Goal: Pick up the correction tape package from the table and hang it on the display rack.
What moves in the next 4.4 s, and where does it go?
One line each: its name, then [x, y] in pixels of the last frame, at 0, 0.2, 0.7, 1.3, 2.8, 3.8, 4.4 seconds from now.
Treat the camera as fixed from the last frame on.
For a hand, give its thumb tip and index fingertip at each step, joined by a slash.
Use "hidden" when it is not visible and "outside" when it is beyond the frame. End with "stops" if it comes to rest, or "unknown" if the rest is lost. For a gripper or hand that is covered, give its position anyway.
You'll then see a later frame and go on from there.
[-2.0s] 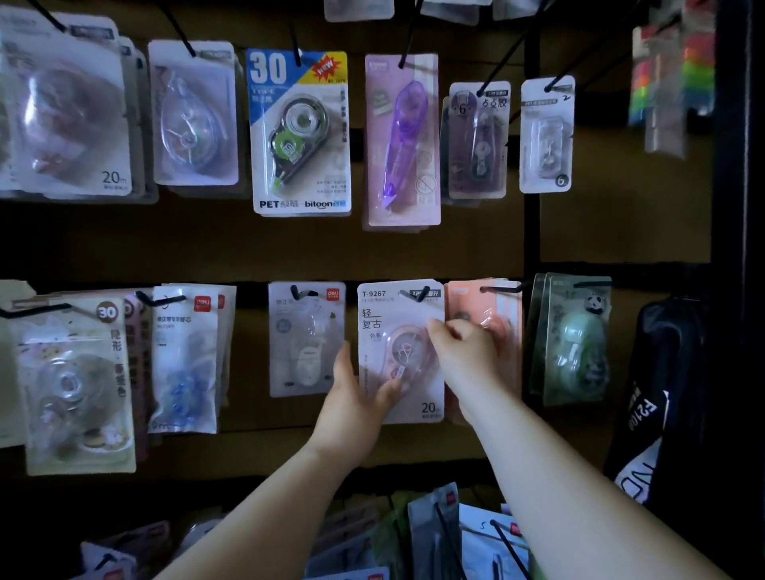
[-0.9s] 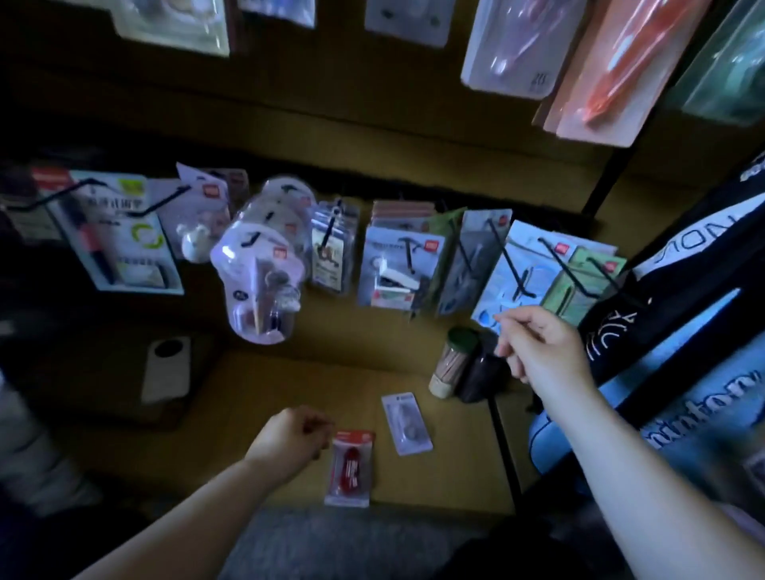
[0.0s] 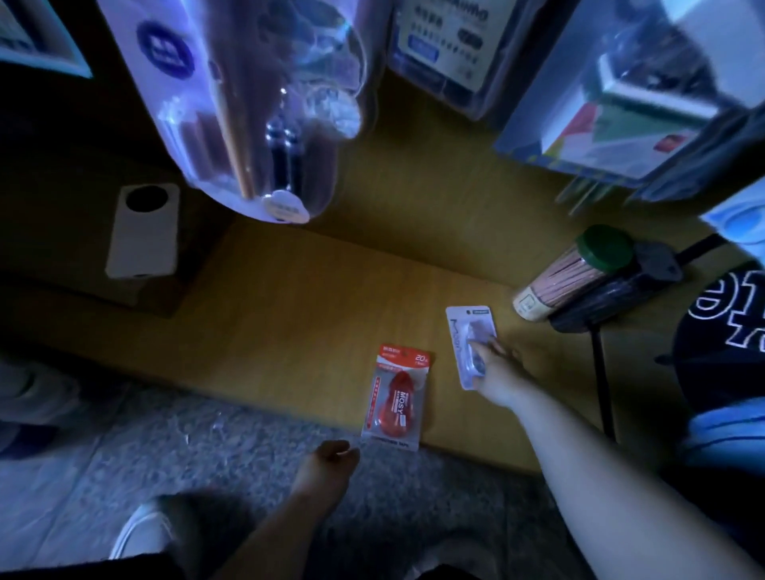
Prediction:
lavender correction tape package: [473, 346] [475, 349] [450, 388] [405, 407] hidden hidden hidden
red correction tape package: [398, 397] [398, 397] [398, 397] [351, 401] hidden hidden hidden
left hand: [350, 451]/[347, 446] [351, 452]/[347, 447] [352, 436]/[340, 430] [363, 432]/[363, 435] unknown
right hand: [469, 375]/[466, 339] [465, 379]/[460, 346] [459, 409]/[461, 402] [401, 407]/[411, 397] unknown

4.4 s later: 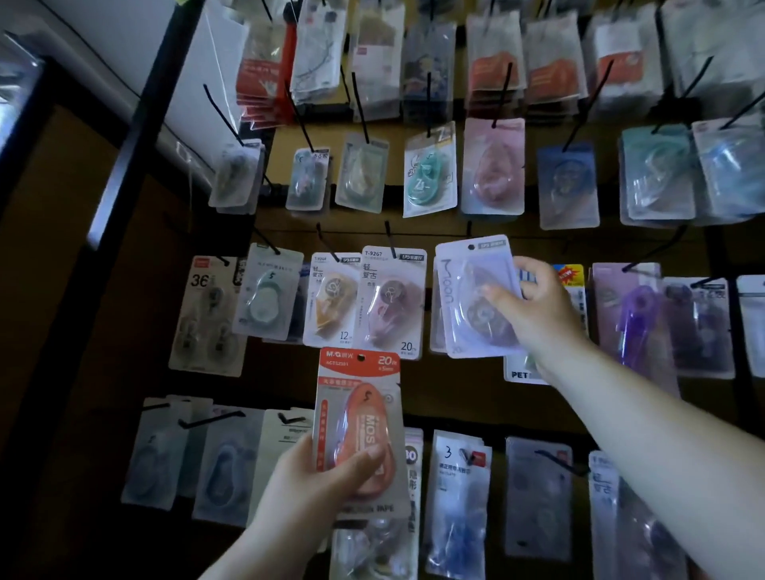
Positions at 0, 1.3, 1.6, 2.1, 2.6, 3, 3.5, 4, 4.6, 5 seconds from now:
lavender correction tape package: [480, 297] [474, 268] [475, 263] [479, 267] [491, 253] [477, 284] [462, 305] stops
red correction tape package: [360, 433] [374, 454] [368, 454] [360, 449] [367, 438] [363, 431] [346, 465] [347, 494] outside outside
left hand: [390, 460]/[376, 444] [398, 475]/[382, 452] [391, 472]/[374, 450] [384, 472]/[368, 447] [393, 461]/[375, 433] [386, 458]/[370, 432] [364, 506]/[351, 461] [365, 550]/[355, 492] outside outside
right hand: [477, 279]/[496, 254] [483, 240]/[499, 228] [481, 237]/[499, 223] [488, 243]/[499, 231] [491, 233]/[490, 234] [481, 261]/[494, 249] [468, 297]/[490, 272] [478, 333]/[498, 306] [563, 503]/[575, 503] [616, 501]/[632, 509]

